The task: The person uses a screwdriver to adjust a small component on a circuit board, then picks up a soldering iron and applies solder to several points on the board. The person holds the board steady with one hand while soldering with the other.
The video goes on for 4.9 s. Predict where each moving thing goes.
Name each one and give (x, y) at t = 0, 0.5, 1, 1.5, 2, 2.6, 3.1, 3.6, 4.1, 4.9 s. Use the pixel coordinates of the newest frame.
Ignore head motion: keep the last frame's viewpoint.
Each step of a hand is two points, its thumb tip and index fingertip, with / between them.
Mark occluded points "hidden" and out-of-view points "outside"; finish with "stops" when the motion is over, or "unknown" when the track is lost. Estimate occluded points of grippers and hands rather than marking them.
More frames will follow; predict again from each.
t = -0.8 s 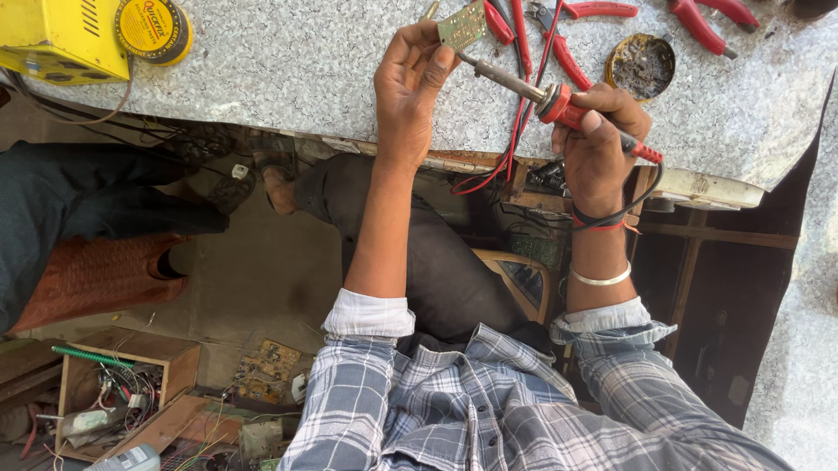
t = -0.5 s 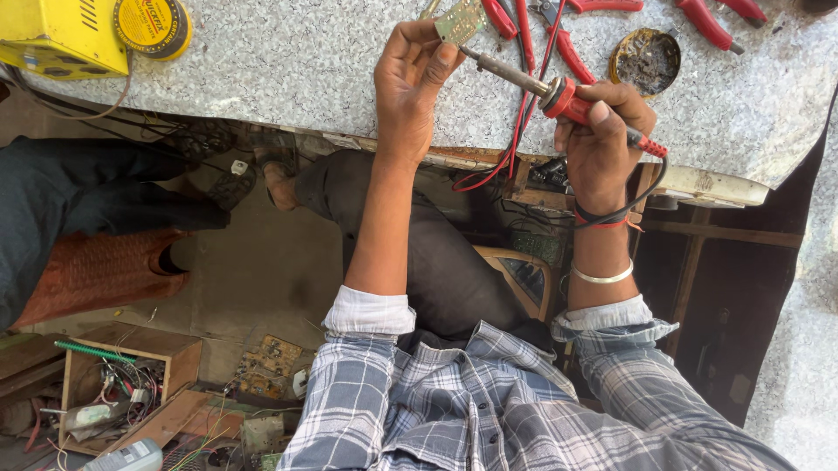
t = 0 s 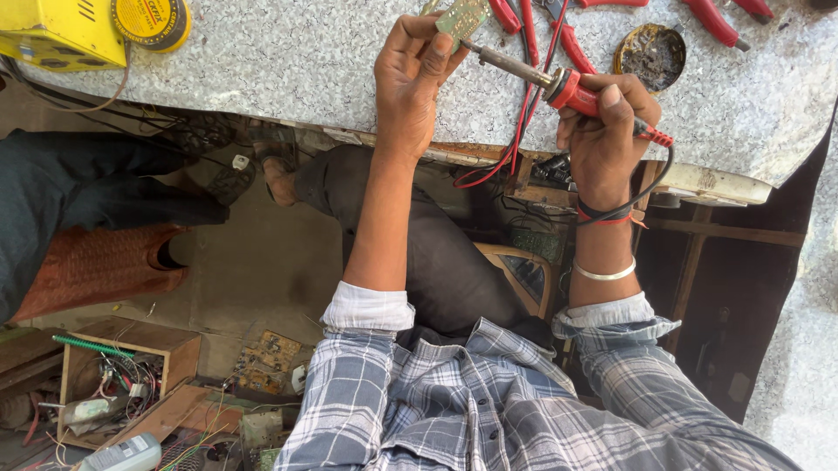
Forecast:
small green circuit board: (463, 18) (456, 22) (448, 20) (449, 15) (445, 15) (438, 12) (442, 18) (441, 19) (440, 21) (439, 29)
red-handled soldering iron: (567, 90) (571, 87) (559, 93) (544, 97) (544, 96) (537, 91) stops
left hand: (446, 44)/(447, 39) (452, 52)/(441, 59) (443, 48)/(435, 56) (433, 39)/(431, 33) (434, 38)/(429, 36) (433, 29)/(428, 27) (435, 33)/(433, 33) (429, 33)/(431, 30) (430, 36)/(429, 33) (433, 32)/(434, 27)
right hand: (615, 91)/(583, 87) (627, 80)/(584, 86) (594, 102)/(579, 91) (558, 120)/(561, 95) (559, 119)/(561, 97) (544, 123)/(554, 93) (545, 125)/(552, 94) (554, 121)/(557, 96) (547, 125)/(553, 98) (544, 129)/(549, 103)

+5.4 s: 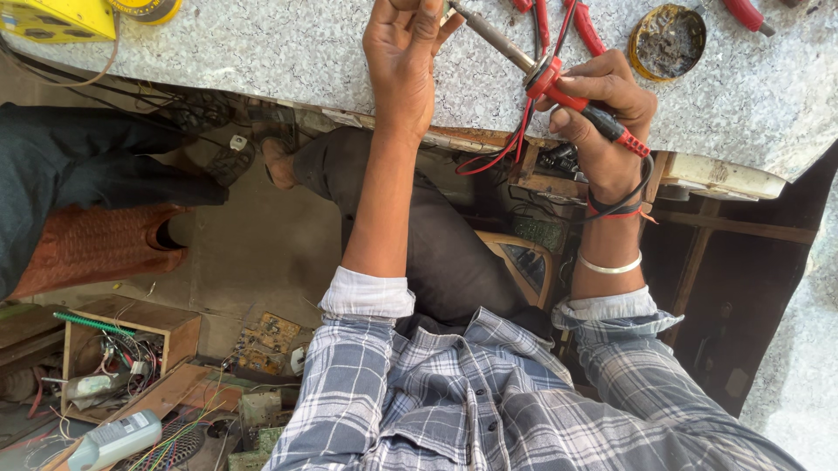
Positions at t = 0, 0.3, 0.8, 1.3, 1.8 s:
red-handled soldering iron: (545, 79) (545, 78) (544, 77) (594, 62) (594, 56)
right hand: (550, 123)/(558, 88) (551, 120)/(558, 86) (549, 117)/(558, 93) (635, 76)/(618, 55) (639, 73)/(617, 55)

